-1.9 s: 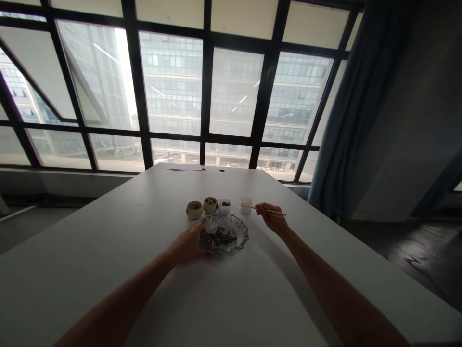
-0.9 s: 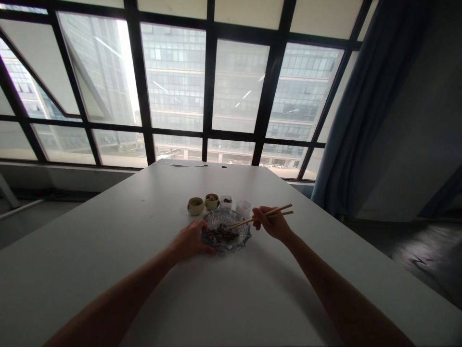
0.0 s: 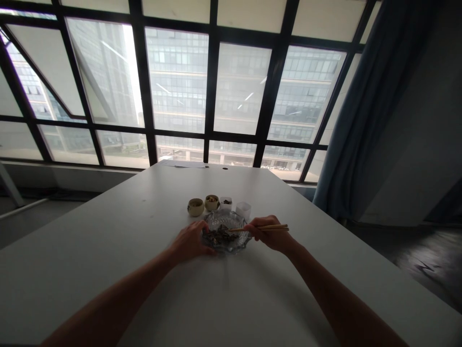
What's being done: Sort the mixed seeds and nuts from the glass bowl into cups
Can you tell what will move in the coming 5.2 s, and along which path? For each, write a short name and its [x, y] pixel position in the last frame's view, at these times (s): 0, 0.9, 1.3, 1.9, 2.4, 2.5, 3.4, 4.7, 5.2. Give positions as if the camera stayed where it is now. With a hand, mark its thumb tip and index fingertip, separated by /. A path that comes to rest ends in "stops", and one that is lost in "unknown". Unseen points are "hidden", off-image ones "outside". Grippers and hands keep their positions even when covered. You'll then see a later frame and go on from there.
pair of wooden chopsticks: [258, 228] [263, 221] [276, 214] [272, 213] [257, 227] [259, 229] [267, 229] [267, 216] [262, 207]
right hand: [246, 228]/[250, 237] [252, 215]/[254, 226] [264, 207]/[264, 214] [265, 206]/[261, 214] [248, 222]/[249, 233] [249, 222]/[249, 233] [259, 219]/[256, 231] [268, 203]/[266, 215] [257, 197]/[253, 207]

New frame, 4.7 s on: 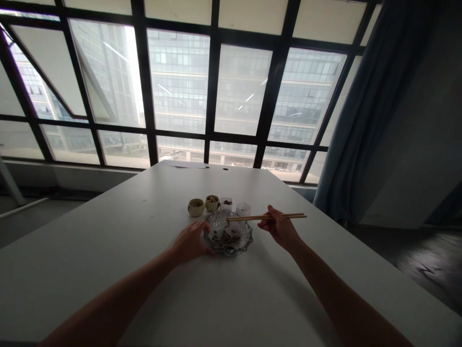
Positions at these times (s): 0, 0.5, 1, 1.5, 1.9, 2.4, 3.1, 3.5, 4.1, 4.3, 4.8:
pair of wooden chopsticks: [267, 217] [263, 208] [263, 209] [258, 217] [256, 225] [253, 227] [262, 209] [264, 209] [281, 203] [284, 203] [277, 206]
right hand: [268, 203]/[266, 215] [257, 198]/[254, 207] [256, 198]/[252, 209] [244, 212]/[248, 225] [245, 216]/[248, 230] [238, 227]/[245, 237] [262, 198]/[259, 210] [264, 197]/[261, 207] [274, 192]/[272, 203] [277, 192]/[275, 203] [270, 196]/[270, 207]

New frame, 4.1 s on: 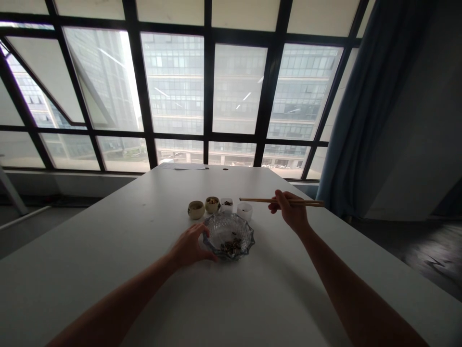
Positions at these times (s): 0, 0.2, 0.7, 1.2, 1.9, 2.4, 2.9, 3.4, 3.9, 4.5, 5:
pair of wooden chopsticks: [282, 201] [286, 201] [278, 205] [267, 221] [262, 225] [263, 217] [253, 221] [250, 222] [249, 227] [253, 225] [268, 207]
right hand: [274, 191]/[272, 202] [277, 190]/[276, 202] [270, 195]/[271, 206] [257, 208]/[262, 224] [252, 210]/[255, 227] [254, 206]/[256, 219] [242, 217]/[246, 228] [240, 216]/[242, 227] [237, 220]/[244, 234] [241, 216]/[246, 230] [264, 197]/[257, 206]

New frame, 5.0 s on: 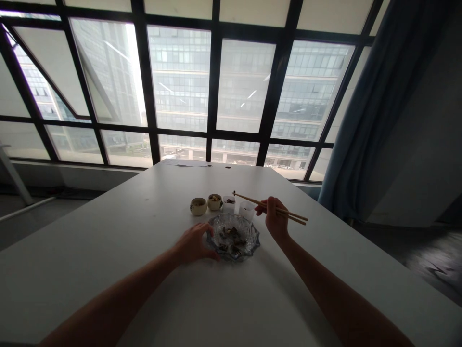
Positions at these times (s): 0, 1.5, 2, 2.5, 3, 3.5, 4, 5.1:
pair of wooden chopsticks: [271, 207] [263, 218] [263, 222] [266, 219] [264, 225] [263, 227] [264, 223] [263, 222]
right hand: [269, 197]/[261, 206] [249, 213]/[253, 225] [249, 215]/[255, 229] [252, 212]/[257, 226] [249, 217]/[255, 232] [242, 229]/[252, 238] [247, 219]/[257, 230] [251, 215]/[258, 225]

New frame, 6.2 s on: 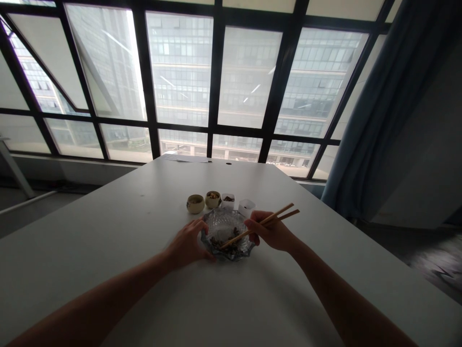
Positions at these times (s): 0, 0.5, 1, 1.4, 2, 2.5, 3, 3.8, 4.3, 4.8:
pair of wooden chopsticks: [260, 226] [261, 223] [255, 228] [258, 225] [255, 231] [261, 220] [283, 214] [277, 214] [265, 225] [264, 225]
right hand: [243, 222]/[252, 232] [248, 215]/[256, 228] [238, 224]/[247, 235] [245, 216]/[250, 231] [236, 229]/[243, 240] [249, 210]/[252, 224] [265, 203]/[270, 214] [262, 202]/[262, 218] [247, 218]/[253, 234] [250, 213]/[254, 231]

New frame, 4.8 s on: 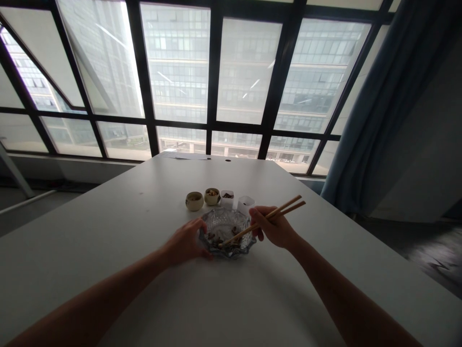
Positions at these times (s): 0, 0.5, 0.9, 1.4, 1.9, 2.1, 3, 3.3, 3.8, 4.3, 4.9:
pair of wooden chopsticks: [262, 222] [267, 217] [265, 221] [257, 224] [255, 227] [252, 227] [262, 221] [261, 223] stops
right hand: [248, 210]/[252, 228] [250, 209]/[258, 226] [248, 212]/[256, 228] [240, 217]/[246, 231] [238, 218]/[244, 234] [236, 220]/[241, 233] [247, 211]/[250, 228] [244, 214]/[249, 231] [242, 218]/[249, 235] [238, 221]/[249, 236] [243, 216]/[248, 232]

